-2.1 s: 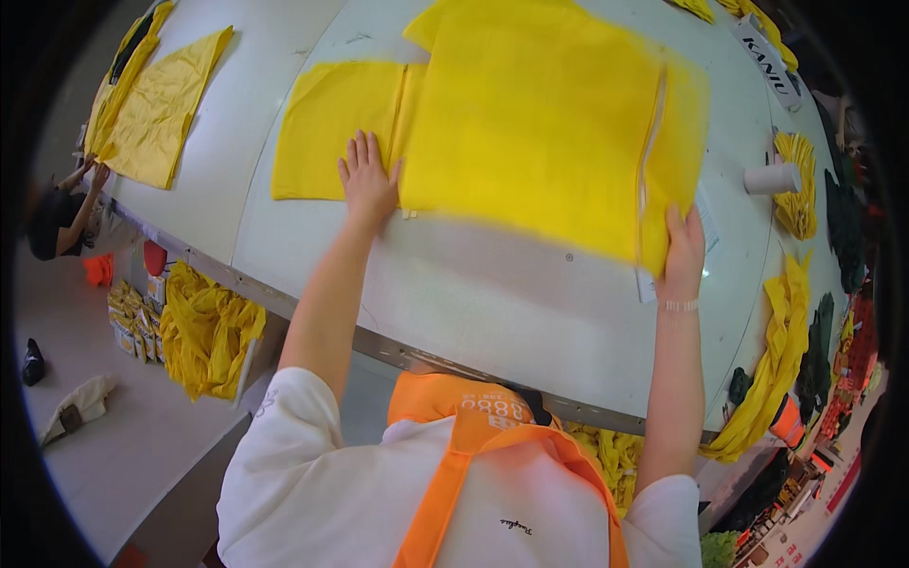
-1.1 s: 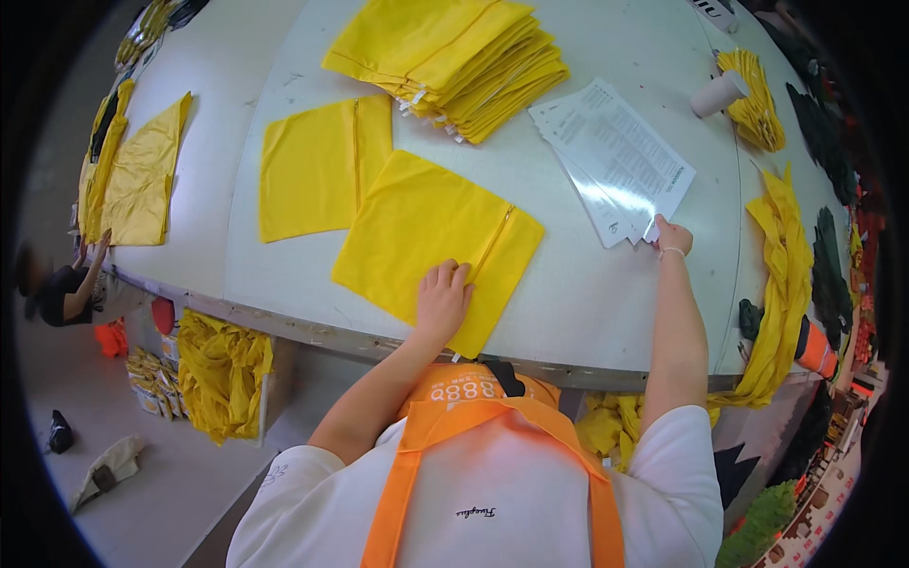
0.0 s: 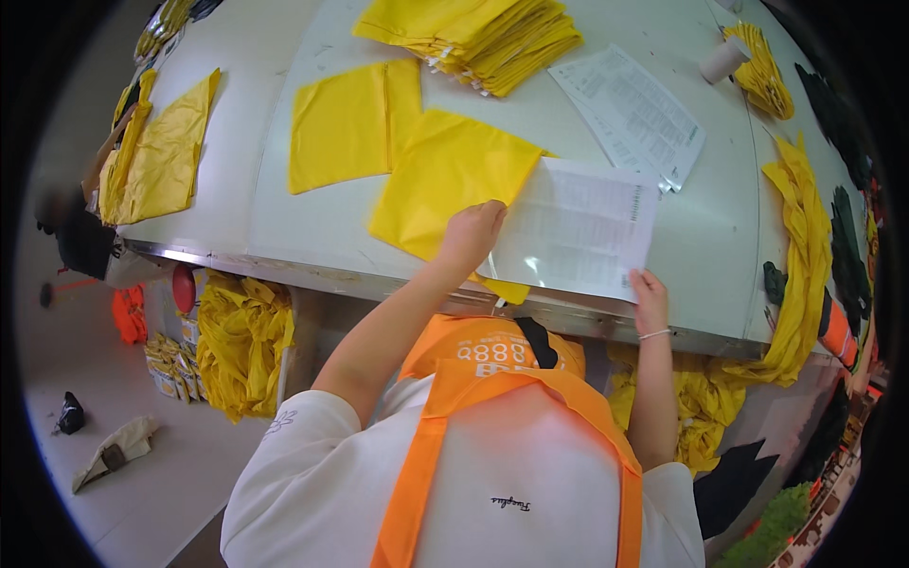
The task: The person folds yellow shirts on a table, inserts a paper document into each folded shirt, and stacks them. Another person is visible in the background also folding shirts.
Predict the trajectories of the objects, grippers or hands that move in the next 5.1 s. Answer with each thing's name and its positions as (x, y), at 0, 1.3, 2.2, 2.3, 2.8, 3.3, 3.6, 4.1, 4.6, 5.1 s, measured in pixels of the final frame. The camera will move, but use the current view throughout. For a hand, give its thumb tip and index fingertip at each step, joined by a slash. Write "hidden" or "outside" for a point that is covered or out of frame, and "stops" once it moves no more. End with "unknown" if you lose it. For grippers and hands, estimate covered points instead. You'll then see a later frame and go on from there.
yellow zippered fabric pouch: (454, 192) (453, 204) (441, 217) (442, 217) (448, 225) (451, 230) (453, 231) (483, 214) outside (455, 8)
yellow zippered fabric pouch: (354, 124) (354, 124) (354, 124) (354, 124) (354, 124) (354, 124) (354, 124) (354, 124) (406, 166) (426, 189)
glossy printed sheet: (571, 227) (539, 225) (510, 218) (509, 216) (520, 222) (518, 251) (527, 252) hidden hidden hidden
left hand: (504, 214)/(500, 211) (510, 219)/(505, 217) (494, 230)/(503, 194) (493, 230)/(502, 193) (519, 253)/(522, 215) (520, 255)/(516, 207) (525, 251)/(512, 202) (431, 191)/(427, 166) (465, 219)/(439, 184) (460, 220)/(449, 199)
right hand: (630, 274)/(625, 272) (542, 231)/(536, 230) (525, 235)/(509, 221) (528, 222)/(520, 213) (570, 224)/(561, 222) (537, 257)/(554, 235) (551, 263)/(557, 266) (574, 229)/(574, 229) outside/(514, 1) (510, 28)/(517, 38)

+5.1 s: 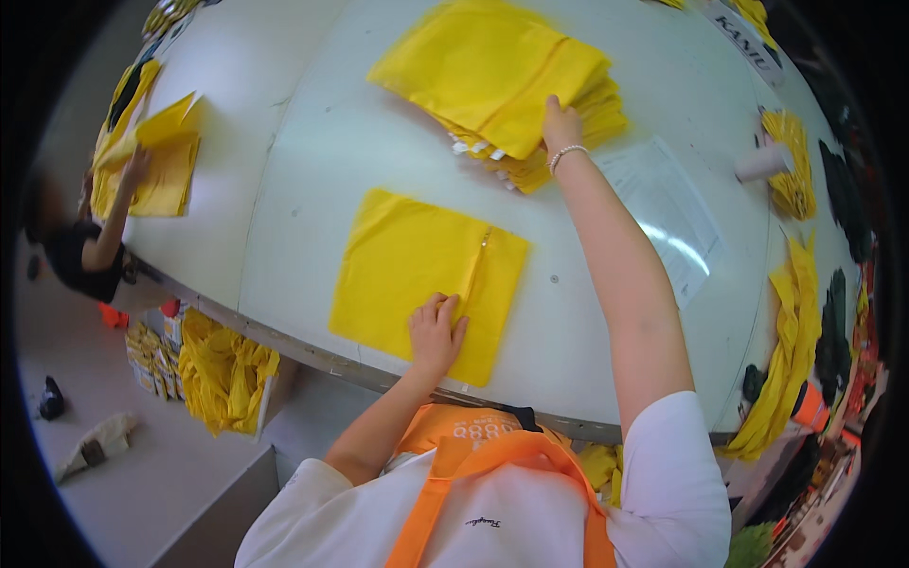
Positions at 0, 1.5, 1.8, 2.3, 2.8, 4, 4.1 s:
yellow zippered fabric pouch: (429, 284) (414, 322) (414, 319) (395, 317) (424, 337) (425, 339) (425, 344)
glossy printed sheet: (668, 216) (549, 332) (510, 325) (539, 319) (505, 331) stops
left hand: (462, 320)/(452, 298) (457, 314)/(456, 305) (462, 319)/(464, 302) (439, 312)/(442, 293) (477, 334)/(479, 314) (484, 343)/(502, 308) (490, 344)/(506, 308)
right hand: (545, 99)/(550, 109) (613, 359)/(604, 356) (568, 343)/(561, 336) (599, 343)/(591, 334) (495, 347)/(494, 332) (531, 343)/(527, 342) (528, 345)/(524, 344)

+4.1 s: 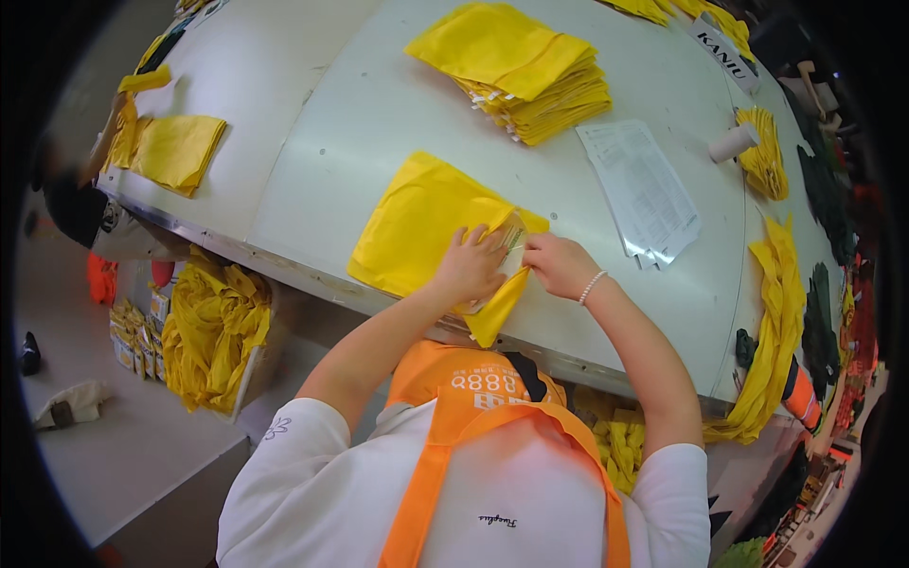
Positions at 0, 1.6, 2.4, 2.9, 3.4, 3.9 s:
yellow zippered fabric pouch: (443, 243) (510, 61) (460, 133) (262, 197) (243, 161) hidden
stack of yellow fabric pouches: (517, 75) (510, 71) (467, 142) (274, 198) (261, 162) (259, 133)
left hand: (496, 278)/(513, 239) (474, 37)/(455, 34) (409, 121)/(410, 121) (224, 218)/(225, 219) (214, 170)/(215, 169) (226, 113)/(215, 104)
right hand: (535, 265)/(531, 266) (556, 100)/(597, 102) (524, 183)/(532, 179) (311, 199)/(333, 189) (169, 101)/(165, 95) (204, 80)/(214, 48)

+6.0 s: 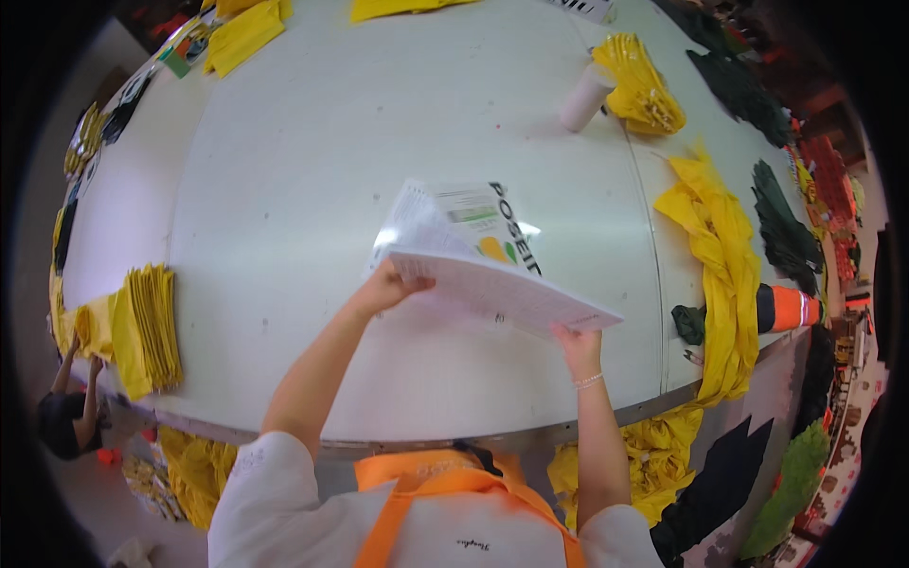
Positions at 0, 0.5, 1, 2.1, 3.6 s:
stack of glossy printed sheets: (490, 277) (437, 266) (455, 268) (561, 249) (647, 77)
left hand: (426, 283)/(432, 264) (340, 269)/(333, 238) (393, 245)/(381, 235) (494, 247)/(489, 231) (504, 216)/(492, 193)
right hand: (550, 325)/(558, 314) (491, 312)/(498, 295) (503, 286)/(507, 279) (594, 293)/(602, 277) (651, 96)/(654, 95)

